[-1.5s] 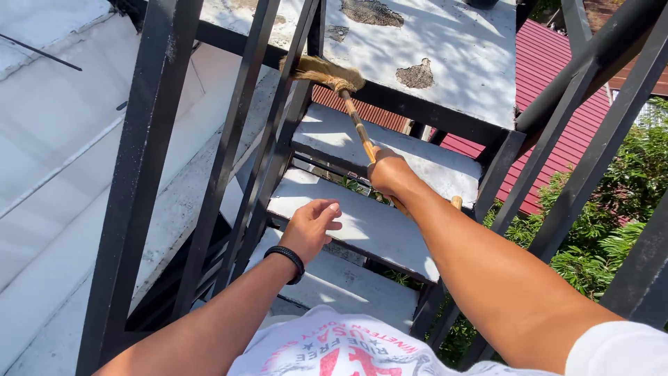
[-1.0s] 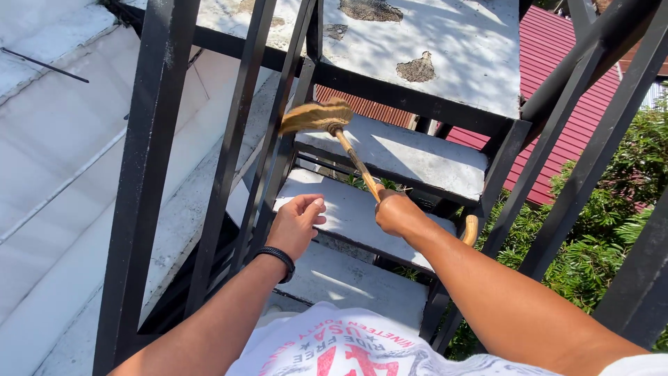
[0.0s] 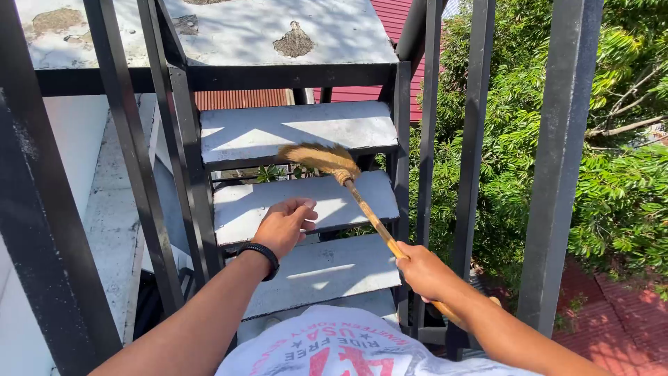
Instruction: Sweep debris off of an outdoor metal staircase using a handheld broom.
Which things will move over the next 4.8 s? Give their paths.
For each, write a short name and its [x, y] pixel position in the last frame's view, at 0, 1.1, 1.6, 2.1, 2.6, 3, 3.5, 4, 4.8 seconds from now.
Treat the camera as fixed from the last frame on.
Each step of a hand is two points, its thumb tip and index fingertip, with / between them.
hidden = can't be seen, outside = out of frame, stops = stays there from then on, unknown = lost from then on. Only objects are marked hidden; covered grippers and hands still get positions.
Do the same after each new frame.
grass broom with hooked wooden handle: [364, 208] [306, 225] [287, 242] [331, 215] [278, 266] [318, 232] [315, 244] [333, 212] [384, 227]
left hand: [311, 204]/[315, 208] [248, 225]/[254, 231] [224, 224]/[232, 231] [211, 214]/[224, 218] [273, 241]/[276, 247] [259, 234]/[264, 241] [249, 232]/[254, 239] [253, 228]/[258, 236] [262, 230]/[266, 240]
right hand: [399, 261]/[395, 240] [333, 257]/[332, 261] [321, 284]/[326, 286] [365, 252]/[366, 259] [327, 298]/[315, 287] [352, 276]/[351, 268] [342, 281]/[340, 280] [353, 248]/[351, 246] [371, 268]/[372, 264]

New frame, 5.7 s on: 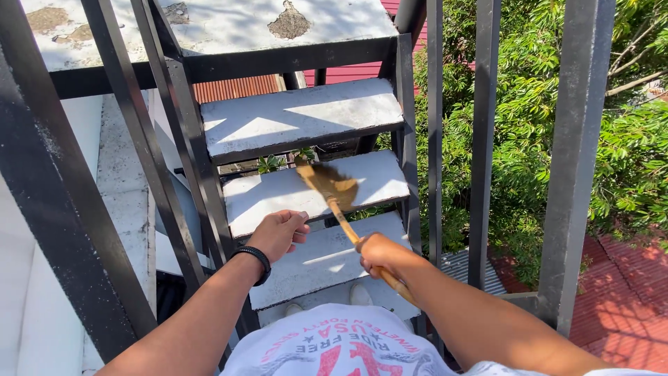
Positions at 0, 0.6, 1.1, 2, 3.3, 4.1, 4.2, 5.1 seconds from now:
grass broom with hooked wooden handle: [342, 221] [403, 210] [335, 218] [399, 221] [406, 317] [431, 312] [431, 326] [462, 325]
left hand: [304, 214]/[307, 225] [286, 226]/[290, 235] [302, 221]/[304, 233] [305, 250]/[309, 256] [365, 356]/[363, 349] [355, 353]/[354, 350] [355, 351]/[353, 350] [365, 340]/[365, 340]
right hand: [357, 246]/[355, 252] [404, 232]/[405, 238] [373, 263]/[366, 248] [413, 278]/[413, 275] [453, 356]/[445, 339] [450, 336]/[447, 338] [452, 347]/[449, 350] [478, 375]/[477, 360]

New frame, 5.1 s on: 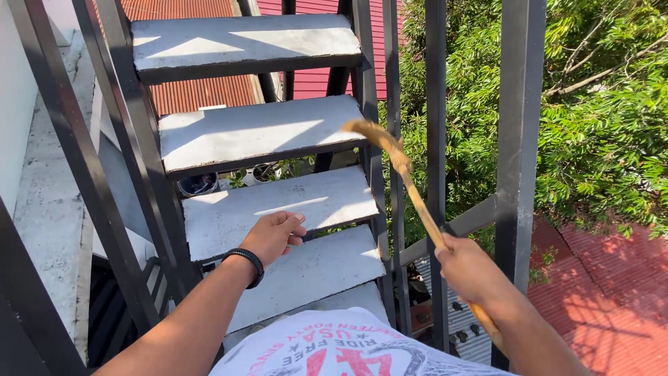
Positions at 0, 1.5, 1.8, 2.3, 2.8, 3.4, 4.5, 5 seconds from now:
grass broom with hooked wooden handle: [416, 200] [381, 88] [394, 229] [402, 147] [305, 103] [267, 192] [246, 7] [294, 245]
left hand: [301, 216]/[303, 225] [282, 217]/[286, 224] [294, 208]/[297, 216] [301, 208]/[302, 217] [265, 220]/[268, 225] [249, 237]/[252, 239] [249, 249]/[252, 251] [256, 221]/[257, 225]
right hand: [435, 248]/[436, 240] [398, 132]/[395, 134] [413, 240]/[413, 244] [416, 184]/[407, 179] [337, 144]/[335, 152] [333, 176]/[312, 174] [303, 53]/[304, 50] [357, 230]/[347, 223]

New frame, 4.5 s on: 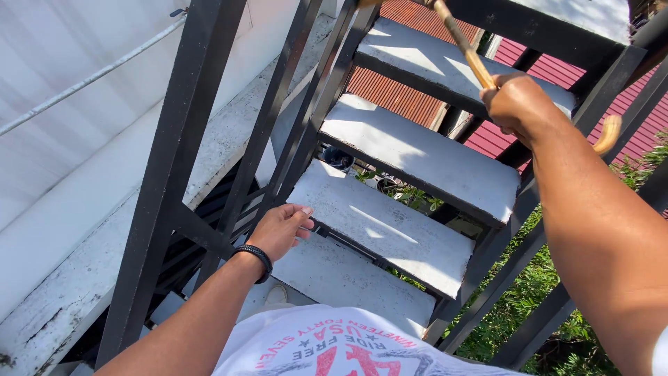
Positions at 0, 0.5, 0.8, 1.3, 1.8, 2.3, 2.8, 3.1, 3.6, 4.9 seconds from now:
grass broom with hooked wooden handle: [455, 31] [345, 241] [419, 121] [416, 197] [374, 164] [437, 202] [443, 247] [384, 218] [381, 232] [399, 301]
left hand: [308, 210]/[311, 216] [329, 194]/[330, 200] [326, 201]/[328, 207] [340, 202]/[341, 207] [334, 197]/[335, 204] [303, 185]/[306, 193] [301, 176]/[308, 187] [302, 186]/[307, 194] [301, 185]/[305, 194] [291, 196]/[296, 207]
right hand: [478, 94]/[482, 93] [403, 276]/[401, 264] [455, 179]/[449, 171] [440, 253]/[446, 245] [375, 215]/[382, 219] [412, 249]/[414, 254] [425, 297]/[425, 303] [376, 273]/[372, 282] [371, 273]/[370, 275] [377, 328]/[375, 336]

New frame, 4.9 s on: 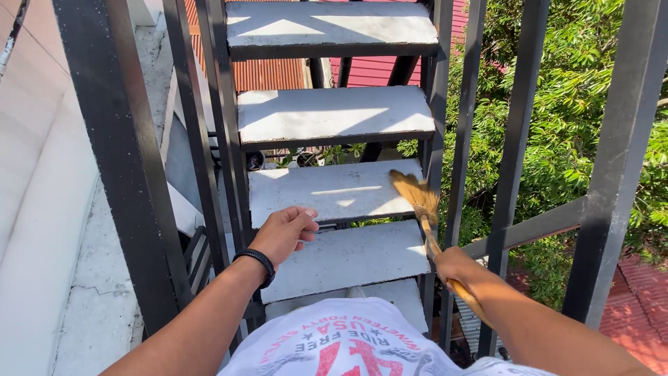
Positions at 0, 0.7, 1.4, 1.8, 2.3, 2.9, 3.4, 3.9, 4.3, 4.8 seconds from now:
grass broom with hooked wooden handle: [430, 236] [403, 228] [406, 223] [415, 225] [336, 229] [362, 208] [377, 220] [401, 223] [415, 226] [414, 235]
left hand: [312, 213]/[316, 220] [317, 217]/[322, 223] [311, 218]/[315, 224] [310, 208]/[314, 214] [312, 212]/[317, 221] [300, 224]/[304, 230] [313, 222]/[316, 227] [333, 217]/[335, 225] [330, 224]/[331, 231] [336, 238]/[337, 242]
right hand: [429, 268]/[431, 274] [421, 263]/[427, 275] [413, 254]/[418, 265] [418, 254]/[422, 268] [365, 256]/[367, 265] [376, 246]/[379, 241] [397, 257]/[408, 265] [417, 264]/[418, 268] [437, 265]/[437, 265] [429, 273]/[435, 282]

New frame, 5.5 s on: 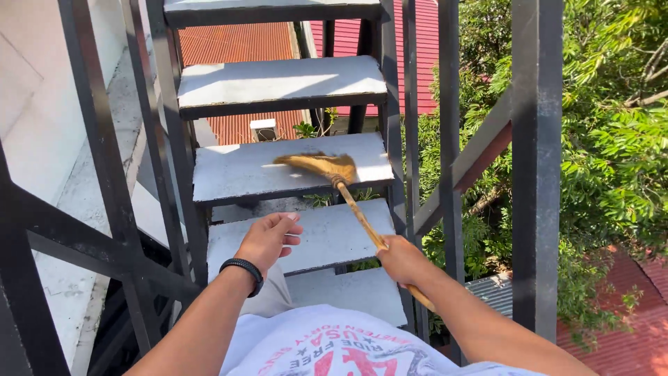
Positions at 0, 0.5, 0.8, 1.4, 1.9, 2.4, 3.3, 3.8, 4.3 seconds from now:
grass broom with hooked wooden handle: [354, 207] [401, 236] [404, 245] [374, 266] [268, 264] [230, 275] [238, 277] [234, 294] [238, 302]
left hand: [293, 215]/[299, 222] [336, 255]/[337, 261] [338, 262]/[338, 268] [262, 285]/[269, 290] [261, 291]/[259, 270] [232, 286]/[231, 282] [207, 293]/[214, 306] [217, 279]/[223, 290] [216, 281]/[225, 289]
right hand: [379, 252]/[378, 243] [424, 290]/[418, 287] [417, 287]/[420, 295] [379, 282]/[377, 292] [286, 285]/[288, 292] [268, 320]/[263, 316] [284, 319]/[279, 300] [277, 326]/[270, 309] [286, 330]/[281, 311]

